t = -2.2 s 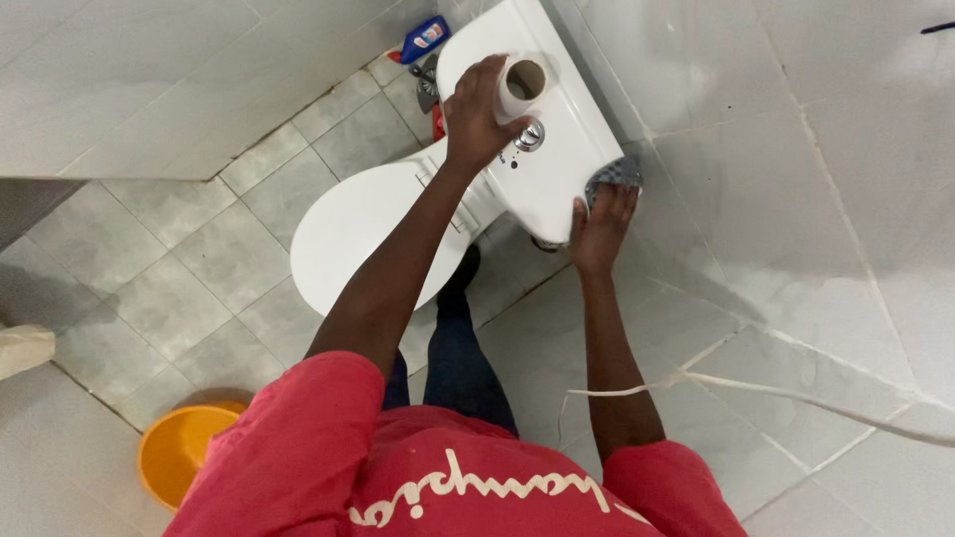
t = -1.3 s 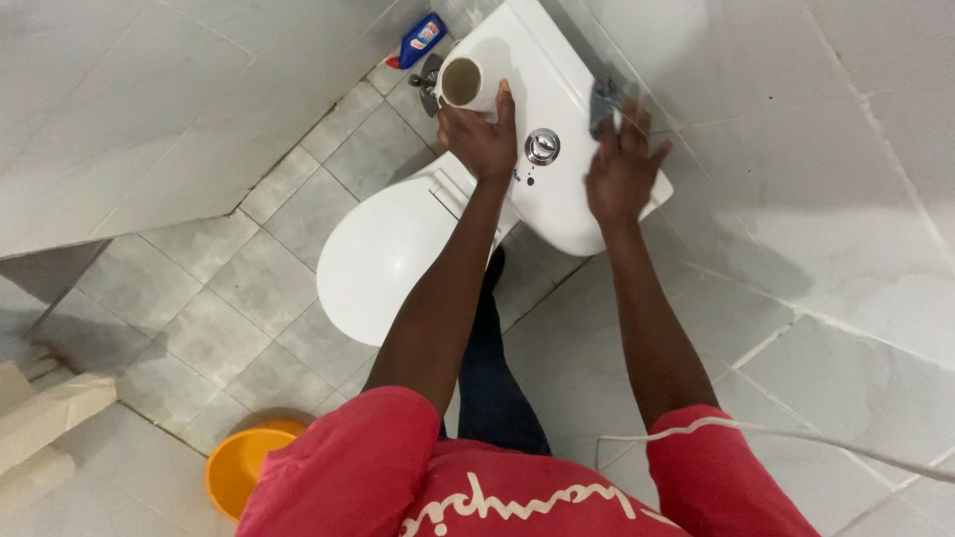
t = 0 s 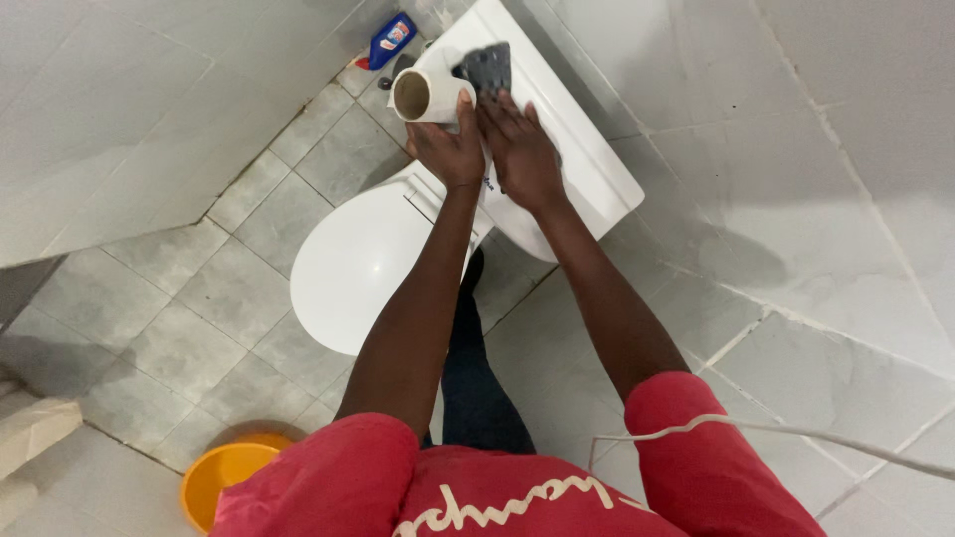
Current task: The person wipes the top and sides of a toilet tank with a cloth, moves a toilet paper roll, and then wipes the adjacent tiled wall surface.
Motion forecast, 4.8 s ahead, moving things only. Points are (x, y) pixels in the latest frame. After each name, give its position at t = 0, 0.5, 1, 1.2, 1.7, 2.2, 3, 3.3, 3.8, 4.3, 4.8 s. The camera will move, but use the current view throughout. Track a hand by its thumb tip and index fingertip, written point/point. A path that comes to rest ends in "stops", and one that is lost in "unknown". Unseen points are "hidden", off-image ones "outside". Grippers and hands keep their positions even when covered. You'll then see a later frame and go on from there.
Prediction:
white toilet paper roll: (427, 95) (411, 181) (553, 275) (593, 294) (626, 292) (636, 283) (630, 278) (638, 274) (626, 280) (628, 276) (615, 279)
grey checked cloth: (485, 70) (584, 279) (594, 263) (626, 253) (575, 132) (571, 141) (673, 93) (719, 156) (530, 173) (623, 103) (589, 210)
left hand: (465, 96)/(425, 90) (435, 193)/(423, 173) (552, 293)/(569, 269) (602, 328)/(597, 271) (601, 325)/(613, 273) (608, 317)/(614, 260) (606, 315)/(606, 263) (612, 312)/(610, 264) (602, 316)/(607, 257) (604, 309)/(605, 264) (590, 307)/(602, 258)
right hand: (493, 139)/(478, 107) (605, 250)/(594, 233) (585, 283)/(605, 240) (622, 254)/(627, 239) (589, 148)/(574, 127) (588, 152)/(573, 137) (683, 94)/(682, 84) (718, 165)/(722, 147) (549, 180)/(520, 165) (616, 135)/(624, 95) (611, 238)/(590, 226)

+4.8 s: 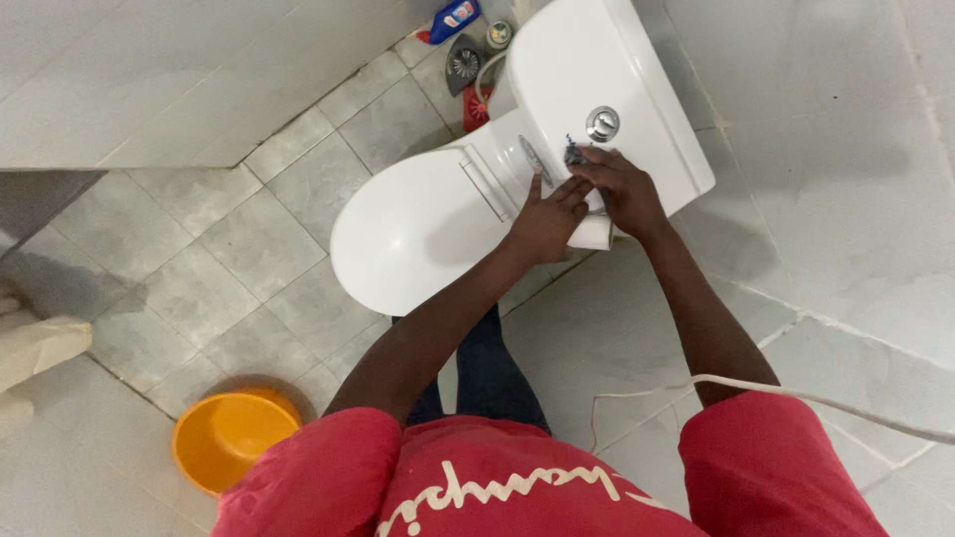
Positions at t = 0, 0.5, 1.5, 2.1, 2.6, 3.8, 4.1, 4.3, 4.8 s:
white toilet paper roll: (592, 233) (450, 250) (428, 224) stops
grey checked cloth: (575, 155) (640, 146) (635, 114) (715, 116) outside (704, 25) outside outside (693, 49)
left hand: (566, 255)/(582, 209) (446, 268)/(441, 232) (343, 232)/(314, 206) (649, 119)/(666, 69) (654, 132)/(660, 105) (651, 129)/(671, 84) (651, 125)/(667, 84) (657, 123)/(671, 85) (646, 119)/(667, 75)
right hand: (592, 186)/(574, 169) (652, 169)/(643, 147) (637, 139)/(638, 106) (708, 138)/(719, 105) outside (703, 28)/(707, 25) outside outside (704, 73)/(710, 30)

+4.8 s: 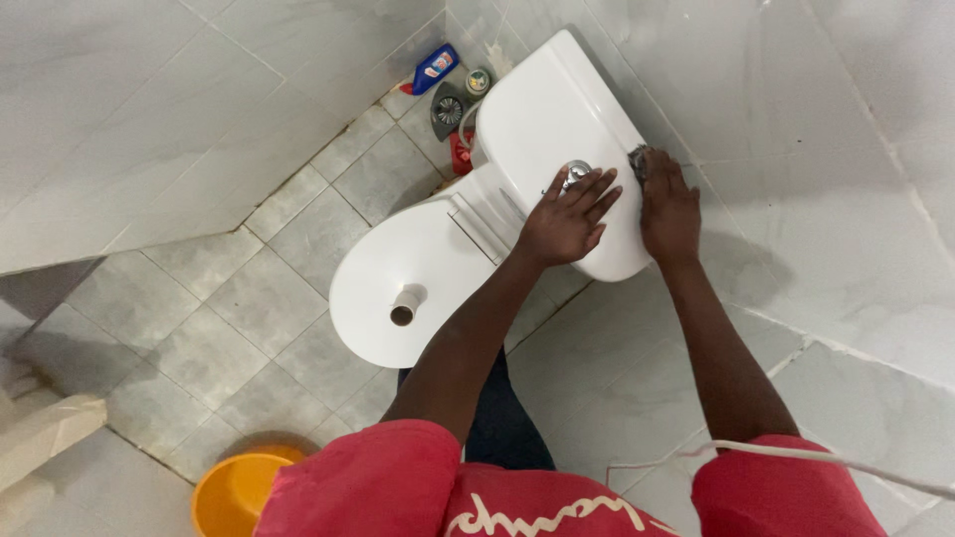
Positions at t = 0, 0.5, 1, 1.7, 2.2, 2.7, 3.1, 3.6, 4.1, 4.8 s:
grey checked cloth: (640, 163) (596, 106) (675, 220) (591, 259) (535, 286) (528, 323) (529, 330) (535, 325) (537, 340) (515, 295)
left hand: (602, 229)/(617, 190) (597, 235)/(615, 197) (592, 232)/(611, 196) (588, 231)/(605, 195) (528, 280)/(527, 257) (524, 300)/(520, 298) (486, 288)/(484, 293) (524, 310)/(515, 314) (528, 330)/(522, 318) (504, 295)/(507, 279)
right hand: (653, 185)/(654, 147) (597, 129)/(610, 93) (668, 226)/(688, 220) (474, 306)/(483, 286) (545, 292)/(555, 262) (544, 328)/(535, 309) (552, 326)/(554, 311) (555, 328)/(569, 331) (539, 355)/(547, 334) (540, 277)/(542, 282)

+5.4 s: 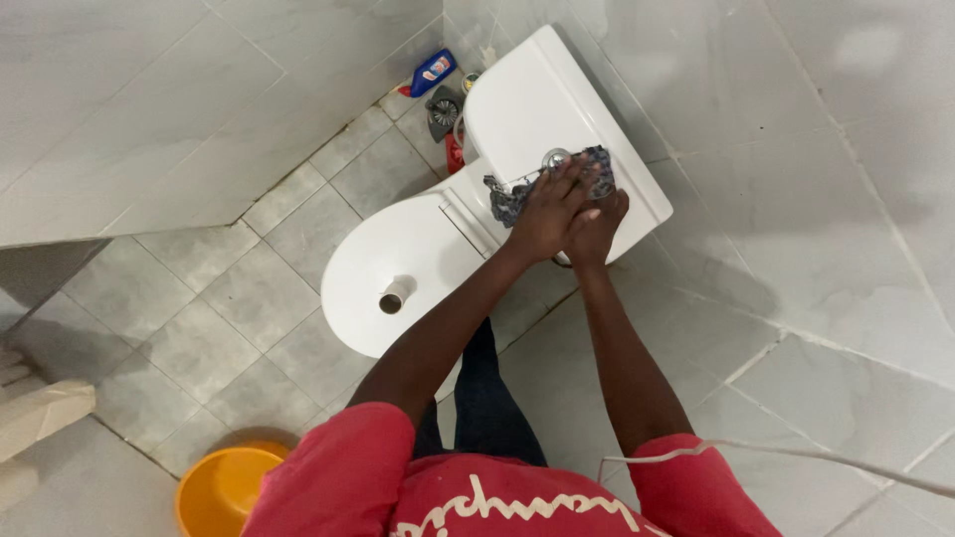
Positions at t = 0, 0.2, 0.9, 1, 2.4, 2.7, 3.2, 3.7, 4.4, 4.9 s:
grey checked cloth: (575, 176) (575, 175) (446, 92) (418, 111) (468, 131) (494, 202) (561, 294) (514, 296) (518, 205) (581, 229)
left hand: (591, 203)/(587, 161) (588, 200)/(600, 164) (438, 109)/(435, 104) (421, 122)/(418, 116) (491, 144)/(478, 129) (527, 217)/(496, 205) (578, 306)/(577, 294) (502, 274)/(512, 274) (472, 184)/(455, 152) (511, 137)/(498, 100)
right hand: (567, 197)/(580, 178) (573, 202)/(577, 192) (565, 220)/(571, 193) (567, 220)/(573, 193) (583, 226)/(592, 201) (585, 221)/(597, 194) (590, 223)/(601, 197) (506, 316)/(517, 281) (512, 212)/(527, 191) (582, 235)/(591, 231)

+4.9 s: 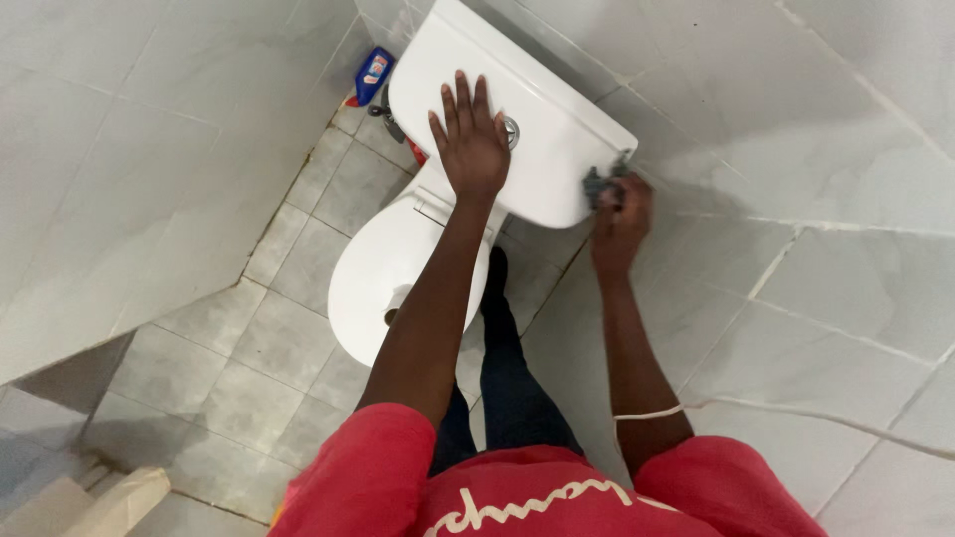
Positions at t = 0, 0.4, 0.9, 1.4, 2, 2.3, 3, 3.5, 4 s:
grey checked cloth: (604, 185) (543, 110) (617, 150) (611, 150) (604, 149) (503, 67) (545, 55) (549, 112) (485, 53)
left hand: (500, 112)/(474, 78) (498, 114)/(471, 78) (497, 117)/(471, 82) (499, 119)/(474, 86) (491, 122)/(467, 84) (486, 119)/(456, 82) (484, 119)/(452, 80) (476, 109)/(444, 74) (395, 200)/(370, 188)
right hand: (606, 192)/(616, 182) (534, 130)/(551, 97) (599, 155)/(627, 154) (541, 237)/(531, 241) (583, 163)/(606, 146) (504, 85)/(516, 48) (543, 58)/(552, 72) (550, 133)/(563, 93) (429, 69)/(410, 31)

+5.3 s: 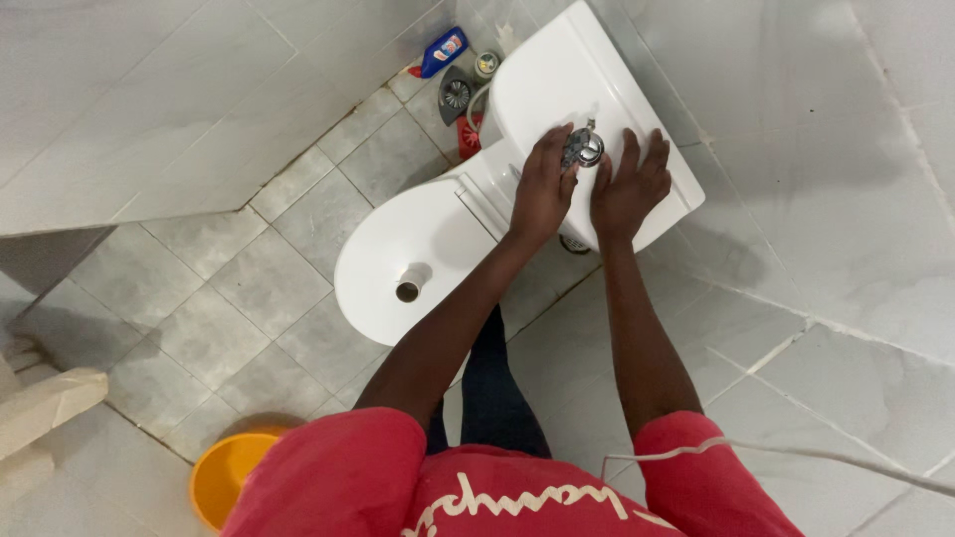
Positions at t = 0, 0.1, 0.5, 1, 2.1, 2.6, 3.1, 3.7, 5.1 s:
grey checked cloth: (579, 148) (573, 141) (539, 75) (479, 74) (488, 143) (477, 132) (465, 119) (549, 205) (677, 235)
left hand: (579, 167)/(568, 125) (580, 159)/(582, 116) (550, 96)/(555, 60) (485, 71)/(483, 75) (507, 153)/(480, 139) (579, 294)/(584, 280) (481, 152)/(471, 113) (542, 228)/(559, 198) (578, 184)/(571, 141)
right hand: (610, 156)/(637, 134) (604, 156)/(629, 135) (602, 161)/(620, 142) (599, 175)/(620, 159) (597, 172)/(616, 154) (597, 174)/(614, 156) (593, 191)/(604, 169) (615, 260)/(614, 239) (664, 239)/(687, 226)

